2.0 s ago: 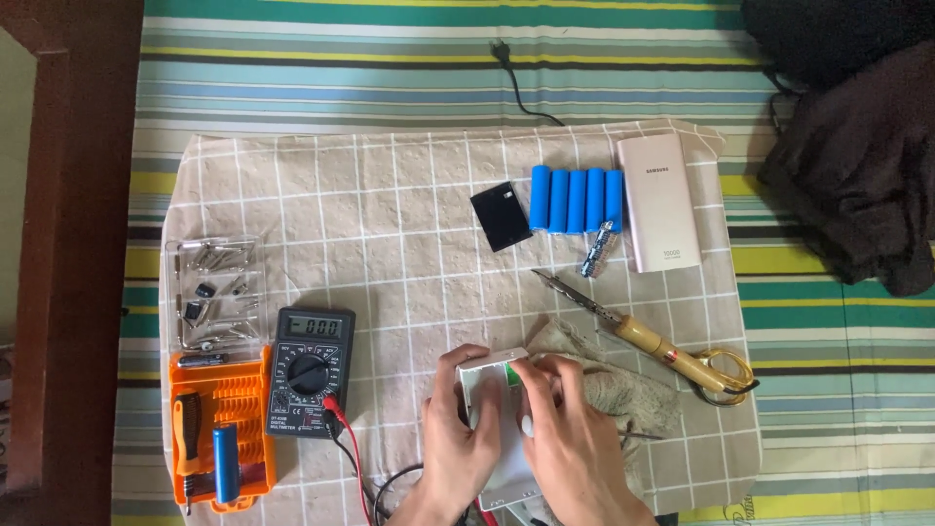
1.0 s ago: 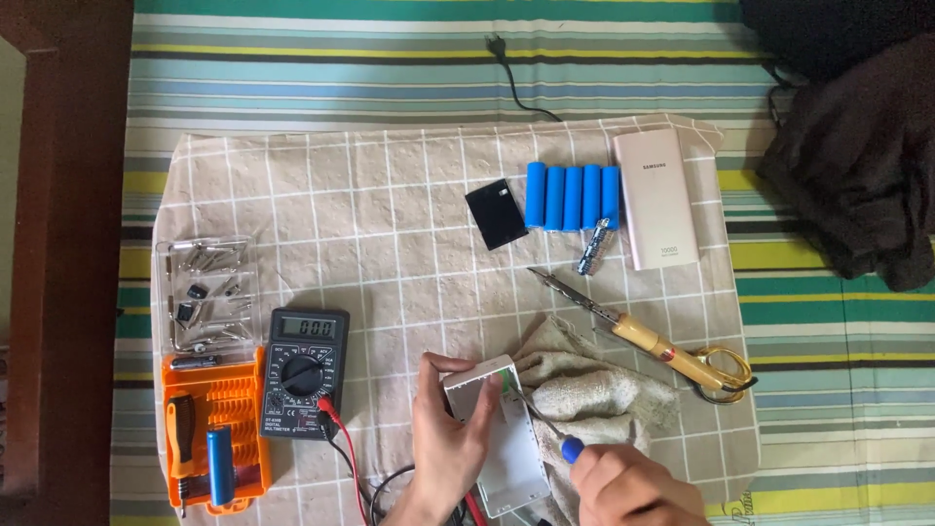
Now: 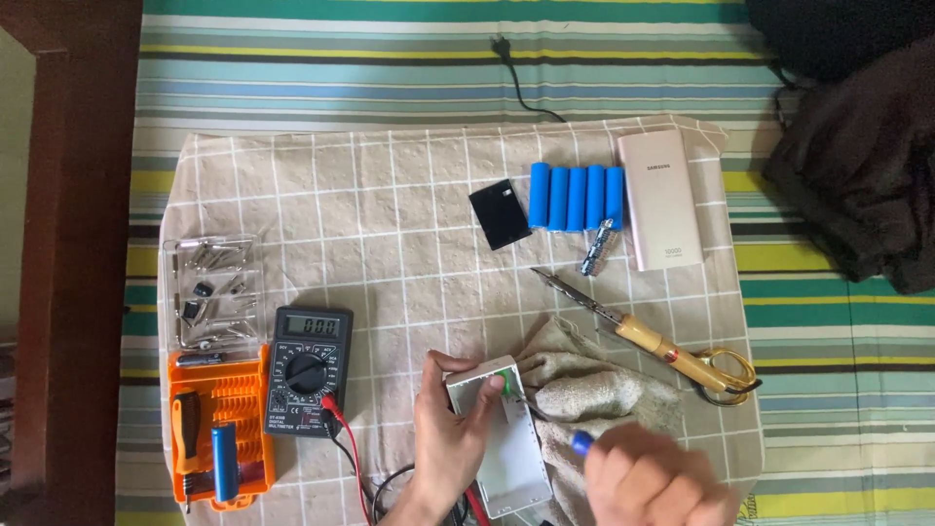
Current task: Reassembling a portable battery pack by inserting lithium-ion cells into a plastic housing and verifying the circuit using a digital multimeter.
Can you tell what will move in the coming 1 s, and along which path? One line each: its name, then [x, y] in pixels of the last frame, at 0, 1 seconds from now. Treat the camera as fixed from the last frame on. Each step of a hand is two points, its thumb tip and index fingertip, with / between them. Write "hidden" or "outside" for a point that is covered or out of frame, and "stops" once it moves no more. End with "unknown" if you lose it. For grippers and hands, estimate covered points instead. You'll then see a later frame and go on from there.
blue-handled screwdriver: [580, 440] [624, 473]
right hand: [688, 476]/outside [682, 468]/[694, 477]

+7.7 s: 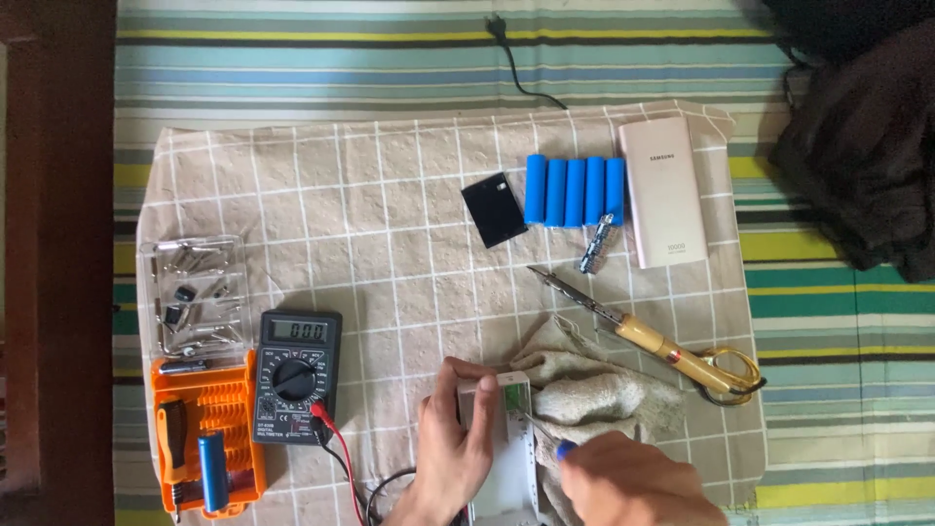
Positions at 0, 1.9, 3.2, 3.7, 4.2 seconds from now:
white plastic battery pack housing: [501, 449] [399, 462] [484, 340] [469, 337] [457, 312]
blue-handled screwdriver: [564, 451] hidden hidden hidden [680, 310]
left hand: [482, 379]/[486, 380] [430, 459]/[484, 435] [478, 280]/[462, 259] [478, 279]/[471, 251] [443, 257]/[440, 227]
right hand: [613, 433]/[615, 493] [614, 474]/[607, 502] unknown

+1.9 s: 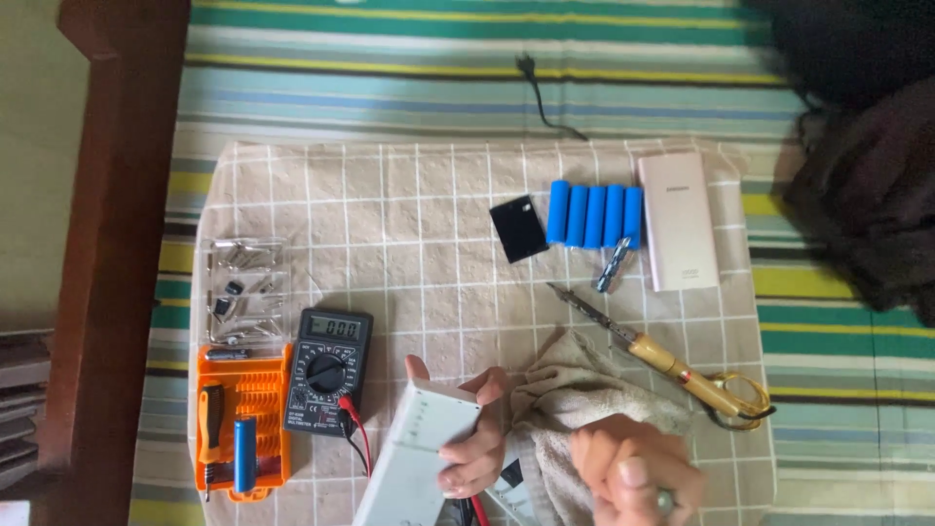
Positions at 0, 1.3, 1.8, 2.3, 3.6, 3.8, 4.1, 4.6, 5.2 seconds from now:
white plastic battery pack housing: [413, 460] [500, 346] [485, 342] [476, 319] [457, 310] [474, 316] [475, 325] [457, 319] [461, 317]
blue-handled screwdriver: hidden hidden hidden [684, 321] [515, 277] stops
blue lithium-ion cell: [558, 212] [558, 212] [558, 212] [558, 212] [558, 212] [556, 206] [546, 207] [440, 275] [441, 275]
left hand: [443, 459]/[495, 440] [497, 289]/[483, 269] [497, 288]/[490, 263] [465, 267]/[463, 240] [397, 246]/[464, 222] [413, 248]/[464, 222] [425, 250]/[496, 231] [414, 247]/[490, 261] [448, 249]/[510, 281]

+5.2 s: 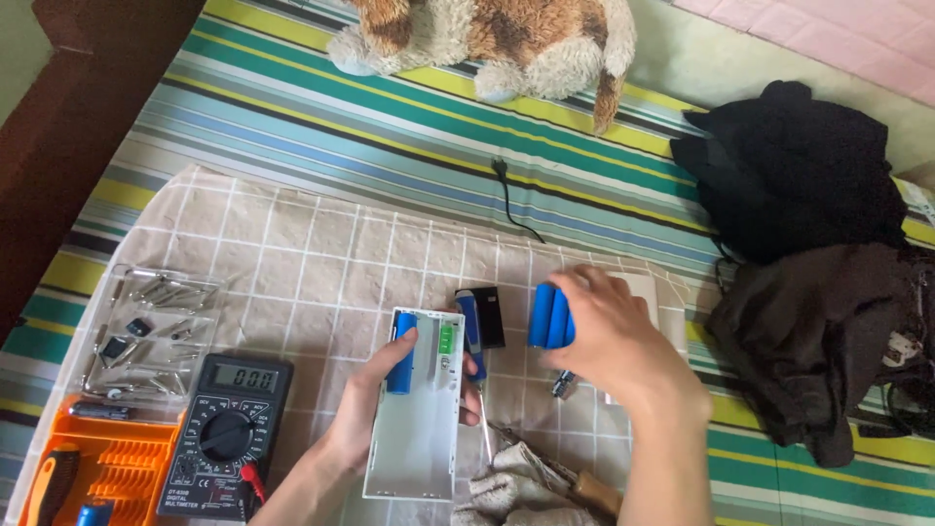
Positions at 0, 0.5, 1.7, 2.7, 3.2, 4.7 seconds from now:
white plastic battery pack housing: [416, 405] [420, 404] [428, 403] [440, 403] stops
blue lithium-ion cell: [400, 352] [405, 351] [414, 348] [422, 357] stops
blue lithium-ion cell: [542, 314] [438, 381] [435, 349] [444, 359] stops
blue lithium-ion cell: [558, 317] [558, 317] [558, 320] [438, 436] [429, 455] [433, 450]
left hand: [417, 326]/[476, 373] [386, 309]/[459, 346] [446, 348]/[482, 372] [446, 354]/[456, 339] [436, 355]/[429, 308] [439, 358]/[434, 322]
right hand: [550, 356]/[546, 288] [433, 442]/[439, 340] [544, 356]/[546, 300] [429, 483]/[450, 401] [433, 493]/[429, 425] [452, 440]/[440, 408]

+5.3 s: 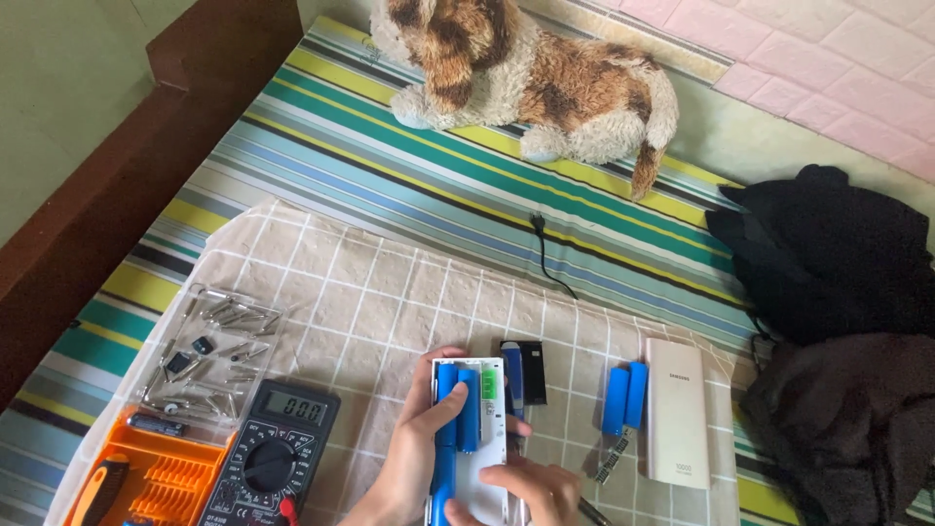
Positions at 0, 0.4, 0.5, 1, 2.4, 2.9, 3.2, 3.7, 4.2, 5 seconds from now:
white plastic battery pack housing: [467, 444] [472, 442] [472, 441] [474, 434] [476, 403] [472, 402] [471, 404] [469, 419] [478, 438] [484, 453]
blue lithium-ion cell: [446, 392] [448, 390] [448, 395] [452, 407] [451, 390] [447, 389] [448, 390] [444, 404] [449, 406] [463, 417]
blue lithium-ion cell: [443, 487] [443, 482] [443, 481] [447, 475] hidden hidden hidden [448, 458] [468, 484] [463, 496]
blue lithium-ion cell: [615, 400] [615, 397] [615, 394] [613, 391] hidden hidden hidden [477, 460] [501, 476] [491, 488]
blue lithium-ion cell: [636, 394] [636, 394] [636, 394] [636, 394] [636, 394] [636, 394] [636, 394] [675, 414] [669, 428] [536, 458]
left hand: [466, 386]/[465, 355] [468, 374]/[471, 357] [457, 366]/[471, 358] [447, 358]/[473, 360] [480, 383]/[466, 360] [475, 380]/[463, 356] [474, 382]/[464, 355] [434, 362]/[455, 355] [432, 367]/[467, 351] [446, 371]/[491, 371]
right hand: [447, 498]/[494, 470] [595, 428]/[628, 376] [589, 425]/[622, 373] [600, 420]/[621, 387] unknown

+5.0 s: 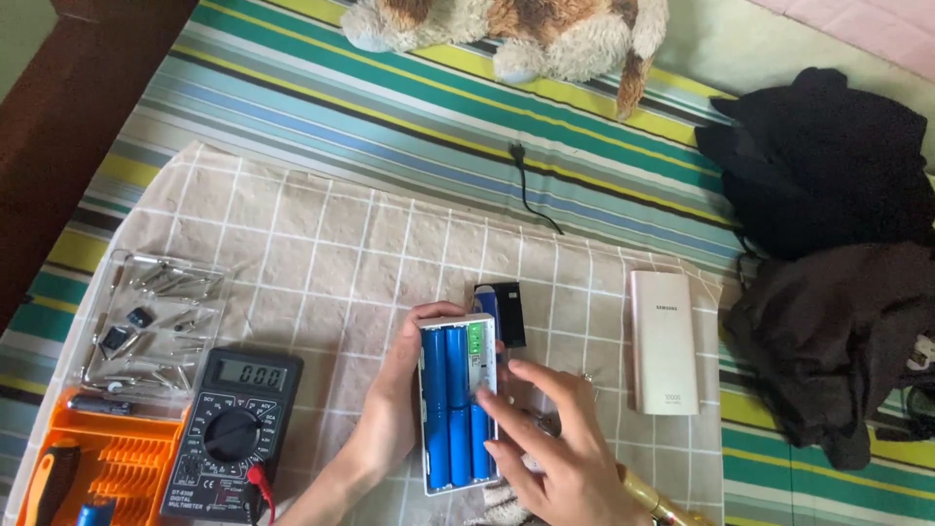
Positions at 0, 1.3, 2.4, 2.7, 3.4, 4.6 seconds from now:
white plastic battery pack housing: [459, 403] [434, 384] [435, 384] [434, 385] [440, 390] [457, 392]
blue-handled screwdriver: [489, 319] [501, 363] [624, 320] [619, 310] stops
blue lithium-ion cell: [434, 368] [403, 360] [406, 358] [405, 358] [411, 362] [428, 364]
blue lithium-ion cell: [457, 367] [427, 353] [431, 352] [429, 352] [435, 356] [452, 358]
blue lithium-ion cell: [438, 449] [426, 432] [427, 432] [426, 432] [430, 437] [449, 439]
blue lithium-ion cell: [460, 446] [448, 424] [450, 425] [448, 425] [452, 430] [471, 433]
blue lithium-ion cell: [481, 441] [481, 410] [494, 409] [498, 411] [501, 418] [510, 418]
small narrow circuit board: [605, 404] [605, 404] [605, 404] [605, 404] [564, 393] [578, 387]
left hand: [410, 322]/[463, 317] [368, 320]/[468, 327] [368, 318]/[473, 333] [368, 319]/[475, 336] [373, 322]/[479, 340] [402, 332]/[442, 305]
right hand: [489, 442]/[483, 396] [503, 408]/[510, 367] [611, 355]/[617, 334] [609, 366]/[621, 374] [562, 386]/[576, 375] [554, 403]/[557, 362]

